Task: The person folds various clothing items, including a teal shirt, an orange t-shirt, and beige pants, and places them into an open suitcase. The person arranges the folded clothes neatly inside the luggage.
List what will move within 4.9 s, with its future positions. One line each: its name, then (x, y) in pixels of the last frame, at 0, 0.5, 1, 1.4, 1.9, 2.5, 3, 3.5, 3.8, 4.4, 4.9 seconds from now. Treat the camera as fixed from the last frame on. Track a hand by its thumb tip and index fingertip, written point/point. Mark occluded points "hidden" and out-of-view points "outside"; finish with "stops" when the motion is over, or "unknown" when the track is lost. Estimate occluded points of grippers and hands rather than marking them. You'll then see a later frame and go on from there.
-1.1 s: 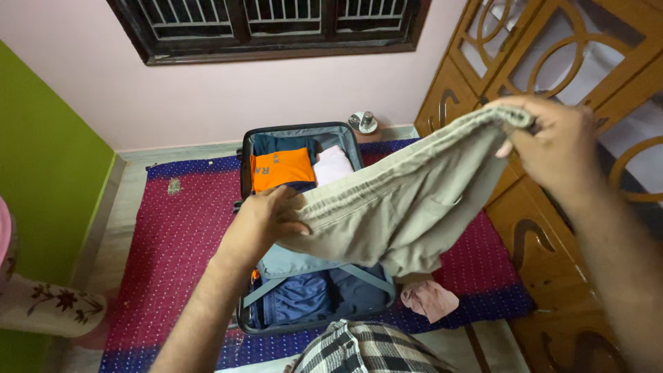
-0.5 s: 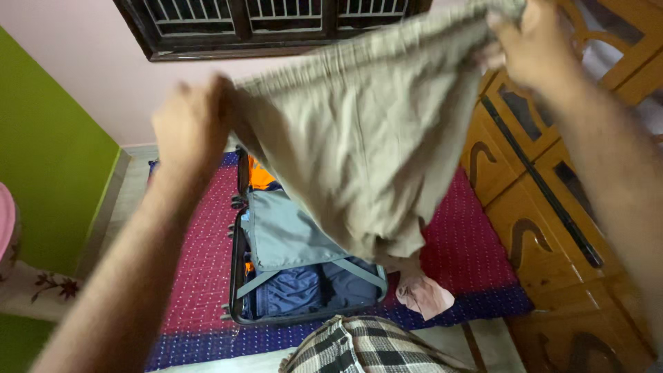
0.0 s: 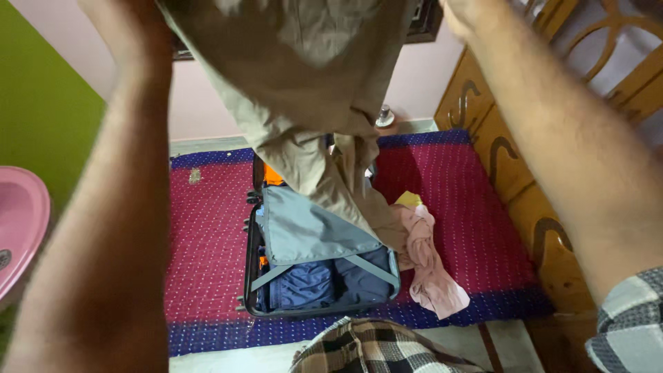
beige pants: (306, 93) (325, 203) (332, 219) (325, 210) (316, 212) (336, 215) (356, 209) (382, 187) (389, 188) (343, 144) (320, 149)
right hand: (446, 24)/(457, 9) (410, 187)/(407, 182) (389, 220)/(388, 218) (336, 243)/(340, 225) (336, 248)/(336, 213) (347, 199)/(350, 185) (366, 174)/(369, 153) (392, 139)/(400, 118) (404, 136)/(411, 117) (431, 144)/(442, 128) (435, 178)/(452, 155)

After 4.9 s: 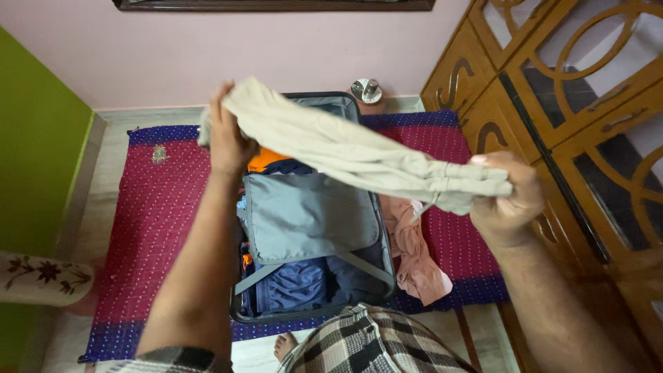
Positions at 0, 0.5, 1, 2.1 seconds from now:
beige pants: (326, 145) (321, 231) (333, 237) (318, 229)
left hand: (258, 129)/(237, 88) (287, 250)/(288, 231) (310, 273)/(313, 256) (381, 271)/(395, 242)
right hand: (467, 189)/(485, 163) (439, 265)/(436, 249) (452, 296)/(443, 292) (435, 242)/(414, 261)

